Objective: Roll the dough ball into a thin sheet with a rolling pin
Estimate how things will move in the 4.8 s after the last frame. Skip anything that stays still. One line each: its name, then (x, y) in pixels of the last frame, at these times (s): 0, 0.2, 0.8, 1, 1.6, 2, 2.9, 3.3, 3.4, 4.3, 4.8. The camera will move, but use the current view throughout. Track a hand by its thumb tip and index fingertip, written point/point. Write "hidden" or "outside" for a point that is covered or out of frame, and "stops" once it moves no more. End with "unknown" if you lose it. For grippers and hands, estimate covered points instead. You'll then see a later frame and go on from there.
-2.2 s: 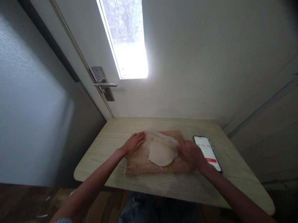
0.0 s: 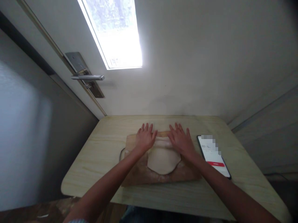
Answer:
wooden rolling pin: (163, 143) (162, 151) (162, 143) (162, 150) (162, 143) (162, 140) (161, 139) (160, 149) (159, 152) (160, 136) (161, 136)
left hand: (157, 132)/(152, 126) (156, 145)/(153, 135) (157, 137)/(154, 129) (157, 145)/(154, 134) (158, 139)/(152, 128) (158, 129)/(153, 121) (157, 126)/(151, 120) (156, 148)/(151, 136) (156, 151)/(150, 138) (157, 123)/(151, 123) (156, 123)/(151, 125)
right hand: (168, 135)/(170, 127) (168, 147)/(169, 136) (166, 140)/(168, 130) (166, 148)/(167, 135) (165, 142)/(167, 131) (163, 131)/(166, 123) (162, 128)/(164, 120) (163, 149)/(163, 138) (163, 152)/(163, 139) (160, 124)/(162, 117) (161, 123)/(163, 117)

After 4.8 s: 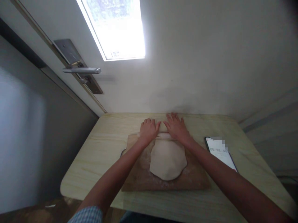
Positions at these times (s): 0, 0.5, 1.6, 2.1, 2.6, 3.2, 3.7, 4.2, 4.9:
wooden rolling pin: (164, 136) (163, 151) (164, 137) (165, 134) (165, 136) (167, 148) (170, 149) (172, 147) (172, 141)
left hand: (160, 123)/(154, 123) (160, 151)/(154, 137) (163, 126)/(157, 126) (162, 120)/(156, 125) (160, 123)/(156, 126) (158, 143)/(155, 142) (159, 137)/(161, 135) (167, 134)/(162, 135) (167, 126)/(160, 131)
right hand: (165, 122)/(167, 115) (169, 150)/(169, 138) (166, 125)/(166, 119) (164, 119)/(167, 119) (166, 124)/(169, 125) (178, 154)/(177, 147) (180, 147)/(180, 139) (180, 141)/(180, 132) (177, 130)/(179, 133)

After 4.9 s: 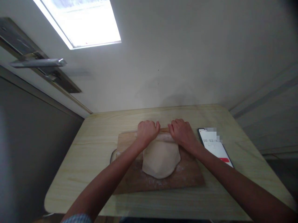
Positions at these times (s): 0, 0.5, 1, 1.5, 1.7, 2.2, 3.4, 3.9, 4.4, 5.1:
wooden rolling pin: (164, 137) (164, 138) (164, 145) (164, 141) (164, 140) (164, 135) (162, 139) (162, 132) (161, 127) (162, 136)
left hand: (158, 122)/(152, 128) (155, 125)/(151, 129) (156, 139)/(154, 132) (156, 134)/(152, 134) (155, 131)/(152, 133) (155, 123)/(151, 128) (155, 134)/(152, 134) (154, 122)/(150, 126) (154, 116)/(151, 118) (155, 130)/(152, 131)
right hand: (169, 125)/(172, 127) (170, 127)/(172, 128) (172, 143)/(172, 131) (170, 135)/(171, 126) (169, 131)/(171, 130) (167, 121)/(171, 126) (168, 132)/(169, 132) (165, 121)/(169, 125) (164, 114)/(168, 118) (167, 129)/(167, 130)

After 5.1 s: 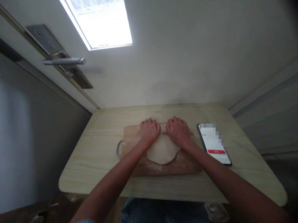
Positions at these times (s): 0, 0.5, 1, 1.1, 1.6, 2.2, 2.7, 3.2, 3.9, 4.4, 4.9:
wooden rolling pin: (164, 129) (164, 125) (164, 123) (164, 125) (163, 137) (164, 129) (163, 122) (164, 128) (160, 134) (169, 125) (172, 124)
left hand: (158, 124)/(155, 125) (158, 116)/(155, 120) (157, 113)/(154, 115) (157, 116)/(154, 118) (160, 137)/(154, 127) (163, 119)/(156, 119) (162, 108)/(156, 111) (162, 119)/(156, 120) (142, 161)/(141, 153) (154, 155)/(151, 152) (153, 148)/(152, 139)
right hand: (169, 123)/(169, 125) (167, 116)/(169, 119) (168, 112)/(169, 113) (167, 115)/(169, 117) (167, 137)/(165, 128) (164, 120)/(165, 117) (163, 111)/(166, 110) (163, 121)/(164, 116) (170, 138)/(168, 133) (178, 134)/(176, 130) (180, 133)/(178, 129)

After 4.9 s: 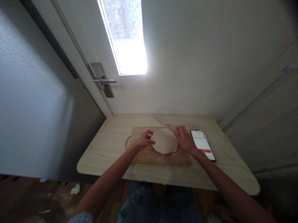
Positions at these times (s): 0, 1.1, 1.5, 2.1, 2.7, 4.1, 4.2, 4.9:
wooden rolling pin: (169, 126) (160, 137) (159, 136) (158, 135) (158, 133) (158, 134) (158, 134) (157, 130)
left hand: (155, 143)/(154, 136) (153, 136)/(154, 134) (153, 131)/(152, 129) (153, 129)/(151, 129) (153, 125)/(150, 127) (153, 126)/(150, 128) (153, 125)/(150, 127) (150, 118)/(148, 121)
right hand: (175, 133)/(174, 130) (164, 129)/(164, 126) (161, 128)/(165, 130) (163, 125)/(166, 128) (163, 123)/(165, 126) (161, 123)/(162, 119) (160, 122)/(162, 118) (159, 116)/(160, 113)

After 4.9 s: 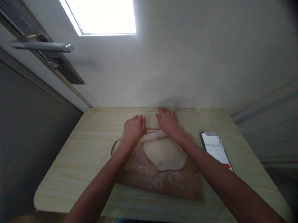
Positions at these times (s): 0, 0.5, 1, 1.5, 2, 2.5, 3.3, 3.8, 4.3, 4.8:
wooden rolling pin: (155, 135) (154, 134) (155, 136) (160, 143) (162, 142) (148, 128) (160, 136) (159, 149) (157, 146) (158, 146)
flattened dough sheet: (165, 152) (165, 152) (165, 152) (166, 153) (167, 152) (166, 151) (166, 173) (166, 177) (165, 173) (166, 173)
left hand: (145, 119)/(142, 122) (144, 116)/(141, 120) (145, 120)/(141, 124) (153, 138)/(147, 135) (153, 152)/(149, 147) (141, 144)/(139, 145) (150, 149)/(146, 148) (151, 151)/(149, 146) (149, 140)/(150, 132) (150, 139)/(152, 131)
right hand: (158, 114)/(159, 109) (155, 112)/(157, 106) (158, 115)/(159, 113) (165, 128)/(163, 121) (187, 136)/(183, 134) (176, 138)/(176, 138) (185, 171)/(187, 163) (168, 138)/(166, 133) (164, 137)/(168, 136) (164, 137)/(167, 137)

